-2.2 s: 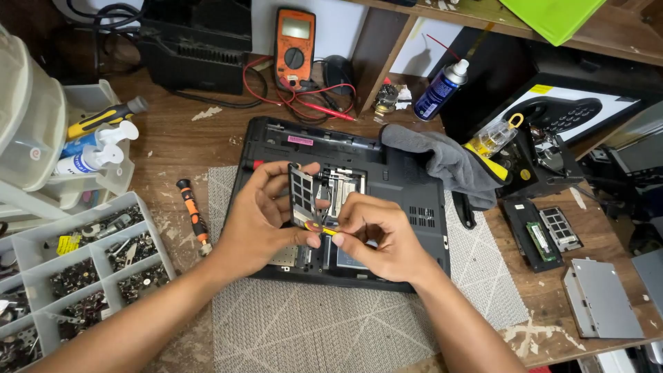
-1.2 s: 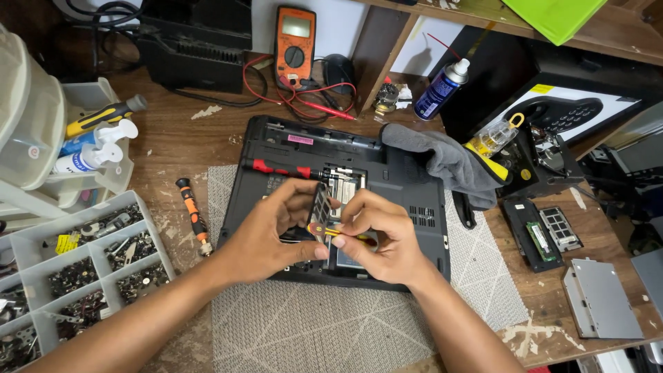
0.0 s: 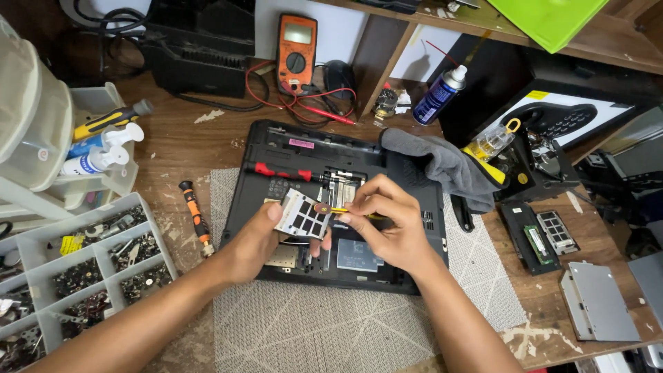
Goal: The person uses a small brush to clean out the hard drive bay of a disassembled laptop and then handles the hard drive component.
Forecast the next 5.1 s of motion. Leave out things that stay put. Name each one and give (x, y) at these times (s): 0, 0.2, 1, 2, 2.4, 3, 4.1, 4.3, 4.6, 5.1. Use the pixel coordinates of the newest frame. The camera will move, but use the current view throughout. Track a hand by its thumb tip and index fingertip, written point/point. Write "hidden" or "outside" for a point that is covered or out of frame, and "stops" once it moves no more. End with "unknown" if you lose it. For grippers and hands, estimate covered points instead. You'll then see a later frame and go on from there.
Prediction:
small black laptop bay cover with metal grid lining: (305, 216) (305, 218) (318, 245) (302, 216) (288, 209) (286, 208) stops
small yellow-handled brush: (342, 211) (339, 213) (341, 221) (340, 210) (340, 210) (337, 216) (328, 232) (325, 233) (331, 221) (334, 217)
left hand: (276, 210)/(333, 226) (275, 209)/(334, 230) (295, 224)/(328, 267) (274, 215)/(333, 219) (252, 205)/(319, 207) (250, 199)/(322, 201) (240, 192)/(316, 200) (239, 190)/(315, 198) (245, 189)/(314, 194) (246, 188)/(317, 195)
right hand: (341, 211)/(351, 217) (338, 214)/(349, 220) (340, 222)/(344, 223) (340, 209)/(351, 218) (339, 209)/(349, 218) (335, 215)/(344, 223) (329, 234)/(336, 239) (328, 235)/(333, 241) (331, 223)/(337, 230) (336, 217)/(339, 226)

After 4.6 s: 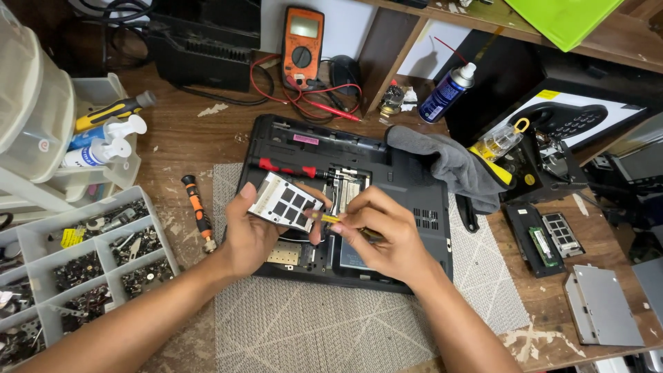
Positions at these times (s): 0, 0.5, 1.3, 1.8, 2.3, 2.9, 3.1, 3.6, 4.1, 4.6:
small black laptop bay cover with metal grid lining: (286, 204) (287, 203) (285, 204) (280, 200) (285, 203) (280, 199) (292, 211) (310, 223) (318, 226) (298, 213)
small yellow-handled brush: (335, 220) (337, 215) (335, 221) (339, 218) (337, 219) (335, 219) (335, 222) (332, 229) (330, 235) (331, 227)
left hand: (248, 186)/(318, 192) (249, 184)/(321, 194) (248, 189)/(319, 193) (246, 184)/(319, 186) (254, 188)/(325, 194) (246, 180)/(321, 187) (260, 197)/(326, 203) (286, 218)/(338, 217) (297, 230)/(342, 220) (263, 207)/(331, 206)

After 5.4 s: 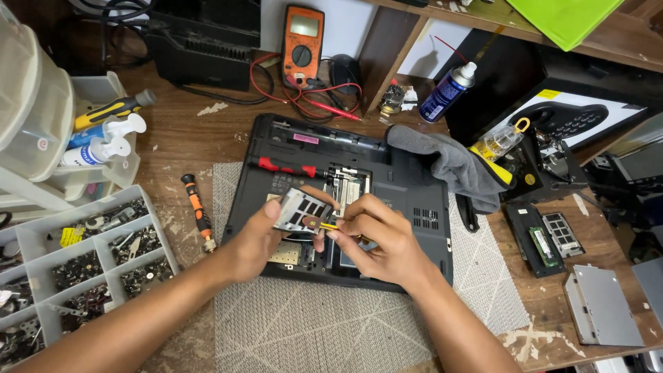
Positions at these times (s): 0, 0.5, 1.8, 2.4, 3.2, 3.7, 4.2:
small black laptop bay cover with metal grid lining: (302, 212) (318, 218) (313, 219) (309, 215) stops
small yellow-handled brush: (331, 227) (332, 232) (340, 218) (332, 231) (333, 228) (335, 227) (342, 215)
left hand: (270, 205)/(333, 204) (290, 223)/(338, 212) (288, 221)/(342, 211) (282, 213)/(339, 210) (284, 211)/(339, 217) (285, 215)/(337, 217) (285, 217)/(339, 224)
right hand: (334, 228)/(343, 234) (335, 230)/(342, 238) (338, 217)/(344, 222) (330, 234)/(338, 236) (334, 226)/(341, 232) (334, 227)/(341, 233) (342, 215)/(349, 223)

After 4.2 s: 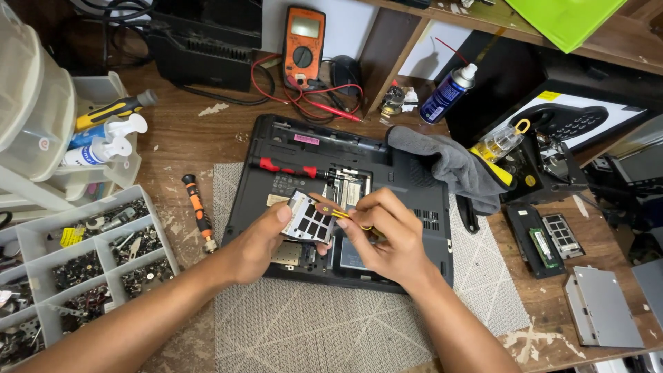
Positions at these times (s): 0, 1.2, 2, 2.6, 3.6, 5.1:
small black laptop bay cover with metal grid lining: (309, 219) (311, 217) (302, 212) (299, 209) (291, 205) (330, 219)
small yellow-handled brush: (343, 216) (333, 230) (345, 213) (331, 235) (343, 223) (341, 232)
left hand: (286, 217)/(340, 225) (286, 215)/(341, 218) (267, 200)/(333, 206) (264, 194)/(331, 202) (254, 187)/(326, 195) (335, 274)/(329, 181)
right hand: (343, 216)/(350, 224) (334, 231)/(343, 236) (344, 211)/(351, 219) (332, 233)/(342, 238) (341, 223)/(351, 232) (341, 227)/(352, 241)

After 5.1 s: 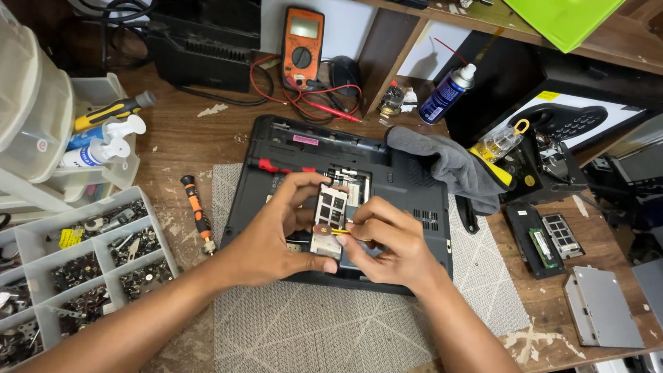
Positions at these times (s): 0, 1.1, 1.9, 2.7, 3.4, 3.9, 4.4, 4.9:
small black laptop bay cover with metal grid lining: (329, 220) (333, 223) (329, 217) (317, 204) (322, 210) (330, 225) (333, 233) (334, 239)
small yellow-handled brush: (341, 232) (349, 212) (360, 204) (350, 216) (345, 226) (338, 233) (346, 214) (352, 209)
left hand: (335, 275)/(329, 182) (337, 269)/(336, 182) (334, 265)/(330, 177) (326, 244)/(312, 169) (332, 257)/(318, 173) (335, 276)/(332, 187) (338, 276)/(334, 190) (330, 284)/(334, 198)
right hand: (341, 228)/(352, 242) (347, 209)/(357, 223) (355, 200)/(365, 214) (347, 212)/(363, 228) (344, 221)/(357, 236) (338, 228)/(352, 242) (344, 211)/(354, 224) (350, 205)/(359, 218)

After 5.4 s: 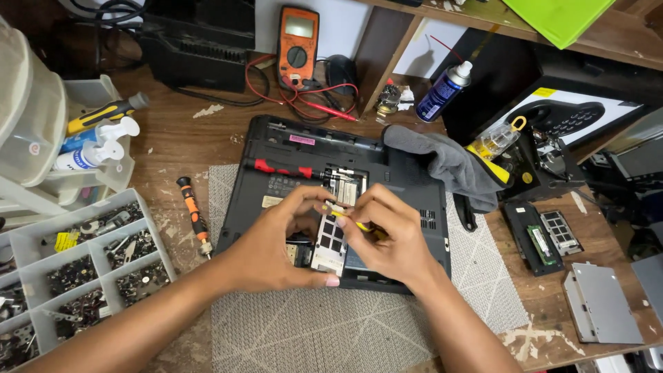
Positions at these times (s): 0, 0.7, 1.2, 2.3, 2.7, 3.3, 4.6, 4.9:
small black laptop bay cover with metal grid lining: (330, 239) (330, 225) (325, 227) (319, 214) (318, 206) (323, 230) (322, 213) (322, 210)
small yellow-handled brush: (346, 218) (336, 238) (351, 213) (352, 223) (355, 237) (356, 201) (355, 236) (356, 239)
left hand: (334, 283)/(334, 194) (334, 277)/(330, 191) (332, 276)/(330, 189) (333, 261)/(326, 180) (333, 251)/(322, 170) (335, 277)/(338, 189) (334, 261)/(331, 180) (335, 257)/(330, 176)
right hand: (340, 213)/(353, 227) (335, 234)/(349, 246) (348, 209)/(357, 218) (347, 220)/(360, 230) (348, 234)/(361, 241) (355, 198)/(365, 211) (346, 233)/(361, 239) (348, 237)/(362, 242)

